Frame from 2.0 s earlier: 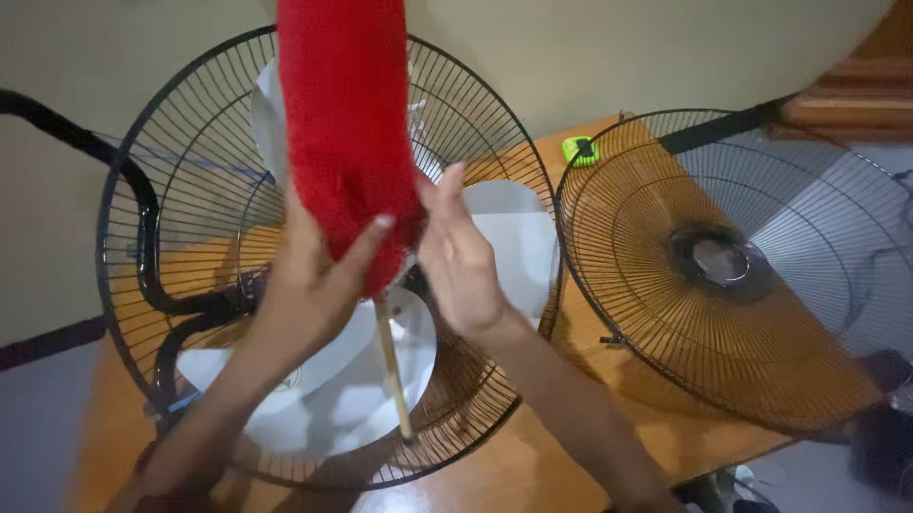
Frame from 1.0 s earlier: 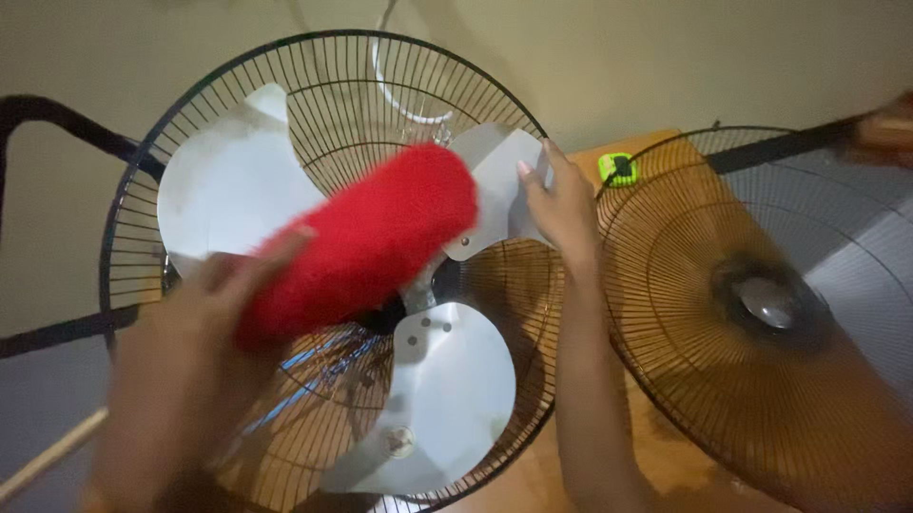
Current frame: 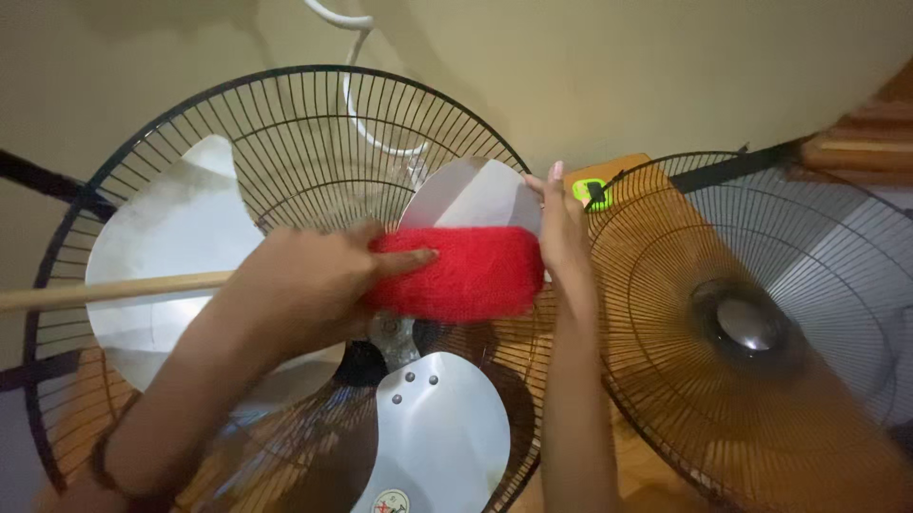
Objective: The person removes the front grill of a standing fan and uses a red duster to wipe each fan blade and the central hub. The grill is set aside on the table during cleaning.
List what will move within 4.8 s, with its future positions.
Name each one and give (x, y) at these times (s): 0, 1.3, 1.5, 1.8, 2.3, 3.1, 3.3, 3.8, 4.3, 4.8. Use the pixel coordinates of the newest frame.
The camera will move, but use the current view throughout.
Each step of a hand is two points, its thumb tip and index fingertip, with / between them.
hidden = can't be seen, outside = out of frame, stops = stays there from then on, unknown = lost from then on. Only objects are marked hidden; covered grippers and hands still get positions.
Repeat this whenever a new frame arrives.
red duster with wooden handle: (445, 274) (445, 284) (439, 209) (454, 247) (454, 245) (458, 224) (451, 195) (456, 240) (298, 79) (241, 158)
white three-blade fan rotor: (388, 331) (383, 332) (385, 324) (392, 323) (390, 323) (392, 321) (389, 317) (389, 320) (382, 315) (372, 312)
left hand: (382, 312)/(434, 246) (380, 321)/(432, 247) (375, 294)/(419, 215) (388, 275)/(434, 229) (397, 283)/(439, 236) (399, 272)/(441, 216) (402, 259)/(430, 204) (397, 257)/(436, 209) (251, 182)/(263, 91) (166, 254)/(154, 132)
right hand: (562, 168)/(529, 178) (549, 172)/(527, 191) (549, 172)/(532, 187) (551, 175)/(528, 189) (545, 174)/(531, 192) (556, 166)/(531, 182) (556, 165)/(531, 178) (555, 168)/(530, 178) (542, 174)/(529, 175) (482, 208)/(492, 217)

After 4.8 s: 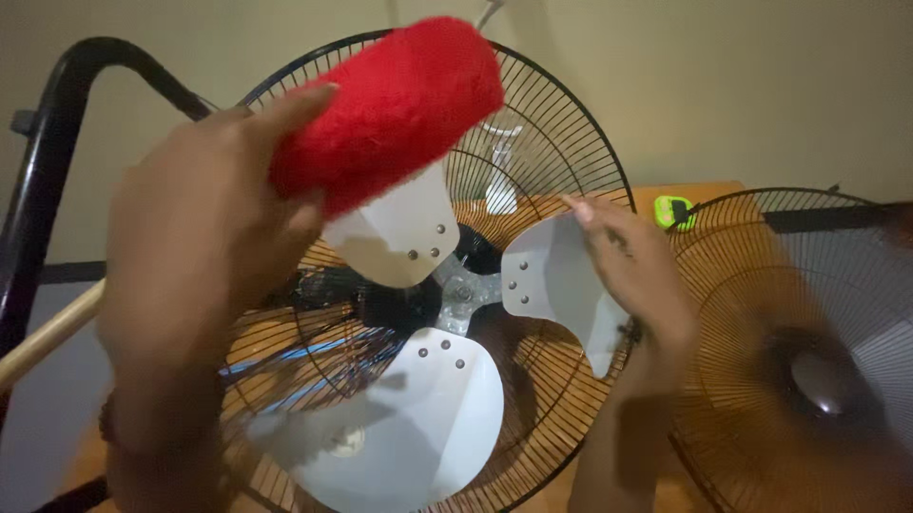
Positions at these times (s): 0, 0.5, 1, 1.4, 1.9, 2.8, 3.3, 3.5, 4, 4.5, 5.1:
red duster with wooden handle: (378, 121) (480, 197) (525, 231) (534, 264) (533, 243) (400, 103) (461, 238) (526, 245) (554, 269) (513, 153) (463, 207)
left hand: (297, 198)/(311, 84) (409, 246)/(439, 169) (471, 288)/(503, 214) (486, 307)/(510, 228) (477, 296)/(507, 222) (321, 197)/(326, 74) (391, 282)/(432, 214) (470, 296)/(497, 220) (493, 312)/(531, 240) (433, 233)/(465, 158) (403, 247)/(414, 166)
right hand: (581, 210)/(582, 221) (648, 205)/(639, 212) (639, 186)/(620, 195) (664, 182)/(640, 173) (648, 181)/(623, 177) (657, 190)/(642, 219) (649, 215)/(631, 239) (667, 198)/(644, 213) (658, 190)/(641, 215) (650, 194)/(632, 223) (634, 193)/(610, 212)

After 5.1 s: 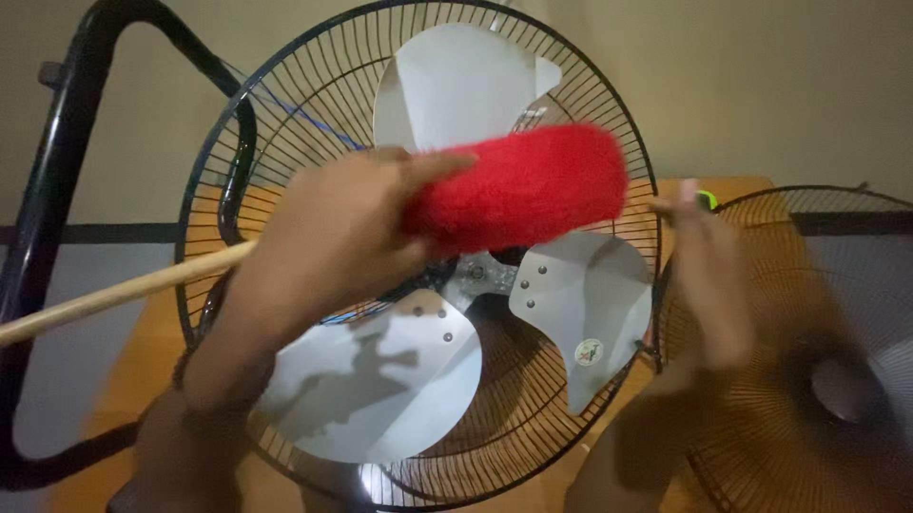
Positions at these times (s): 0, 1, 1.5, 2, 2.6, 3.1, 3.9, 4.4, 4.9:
red duster with wooden handle: (502, 192) (579, 238) (601, 208) (560, 185) (450, 115) (522, 226) (517, 182) (584, 230) (560, 219)
left hand: (438, 227)/(457, 147) (508, 276)/(555, 215) (525, 258)/(572, 206) (465, 237)/(509, 174) (361, 168)/(395, 85) (459, 266)/(500, 197) (450, 253)/(478, 167) (523, 261)/(564, 201) (489, 258)/(532, 184)
right hand: (673, 194)/(643, 213) (691, 191)/(657, 208) (701, 190)/(681, 204) (681, 195)/(666, 204) (655, 210)/(637, 237) (653, 222)/(643, 242) (635, 242)/(632, 274) (689, 198)/(670, 198) (692, 189)/(670, 189)

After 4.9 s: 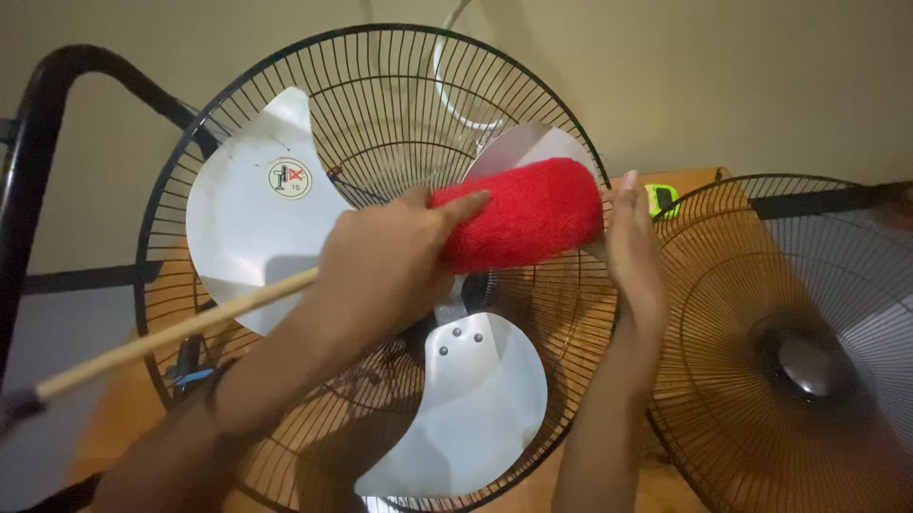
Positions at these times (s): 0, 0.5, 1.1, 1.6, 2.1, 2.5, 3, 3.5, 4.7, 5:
red duster with wooden handle: (506, 217) (483, 163) (460, 178) (465, 172) (471, 176) (483, 179) (511, 208) (513, 198) (532, 250) (462, 118)
left hand: (443, 261)/(476, 185) (417, 243)/(438, 161) (390, 230)/(412, 156) (404, 235)/(419, 161) (415, 241)/(435, 159) (432, 275)/(449, 164) (449, 266)/(477, 186) (446, 261)/(481, 195) (474, 284)/(504, 218) (406, 214)/(420, 125)
right hand: (632, 177)/(617, 180) (616, 179)/(607, 184) (578, 225)/(574, 277) (599, 209)/(594, 234) (545, 273)/(548, 301) (630, 174)/(612, 194) (629, 172)/(611, 180) (631, 175)/(613, 180) (640, 182)/(606, 213) (642, 178)/(612, 211)

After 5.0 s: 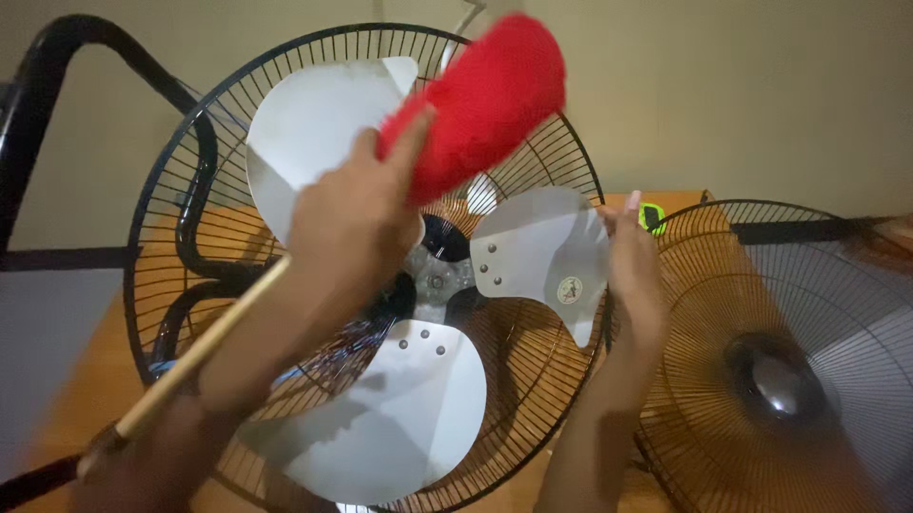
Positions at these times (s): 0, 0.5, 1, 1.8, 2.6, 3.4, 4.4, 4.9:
red duster with wooden handle: (468, 117) (584, 161) (585, 107) (410, 155) (418, 179) (363, 222) (367, 221) (377, 201)
white three-blade fan rotor: (435, 282) (435, 275) (435, 275) (452, 274) (443, 276) stops
left hand: (407, 207)/(427, 121) (492, 231)/(497, 146) (344, 41)/(342, 55) (335, 33)/(330, 74) (318, 63)/(307, 78) (303, 41)/(291, 89) (313, 39)/(293, 90) (314, 41)/(295, 94)
right hand: (636, 189)/(605, 219) (514, 214)/(501, 186) (536, 200)/(598, 132) (439, 224)/(449, 158) (454, 235)/(459, 175) (442, 275)/(415, 209) (442, 273)/(421, 214) (429, 266)/(417, 198)

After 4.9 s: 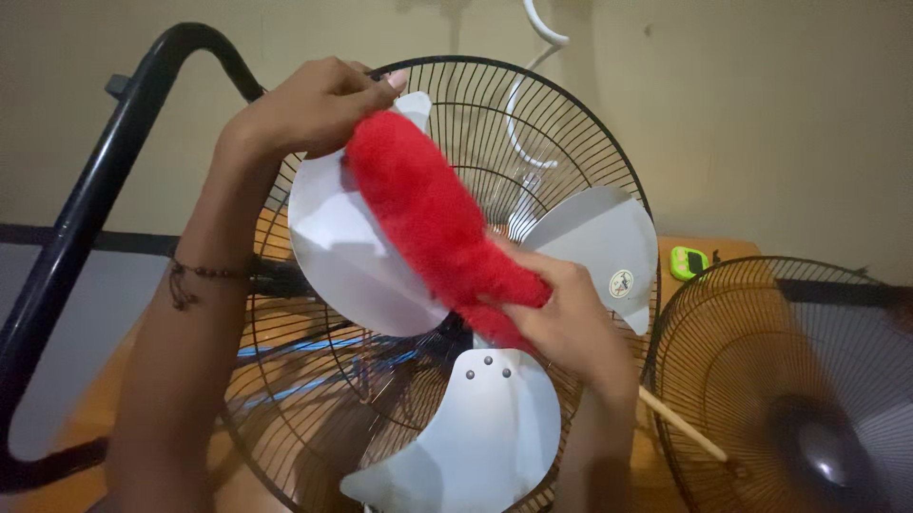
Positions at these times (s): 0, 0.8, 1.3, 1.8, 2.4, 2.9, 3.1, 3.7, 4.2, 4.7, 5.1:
red duster with wooden handle: (439, 235) (454, 242) (415, 239) (421, 239) (422, 238) (420, 246) (405, 267) (437, 246) (478, 247) (468, 246) (436, 248)
left hand: (402, 80)/(373, 125) (399, 87)/(367, 128) (390, 72)/(373, 120) (375, 47)/(376, 107) (370, 50)/(378, 104) (371, 52)/(376, 110) (375, 54)/(376, 110) (380, 60)/(378, 112) (381, 63)/(378, 115) (379, 60)/(373, 114) (385, 66)/(373, 115)
right hand: (482, 305)/(478, 237) (496, 308)/(486, 241) (479, 307)/(472, 241) (468, 298)/(464, 246) (478, 312)/(465, 243) (488, 317)/(473, 247) (477, 329)/(460, 260) (491, 315)/(483, 246) (523, 306)/(520, 242) (519, 315)/(511, 254) (503, 323)/(489, 258)

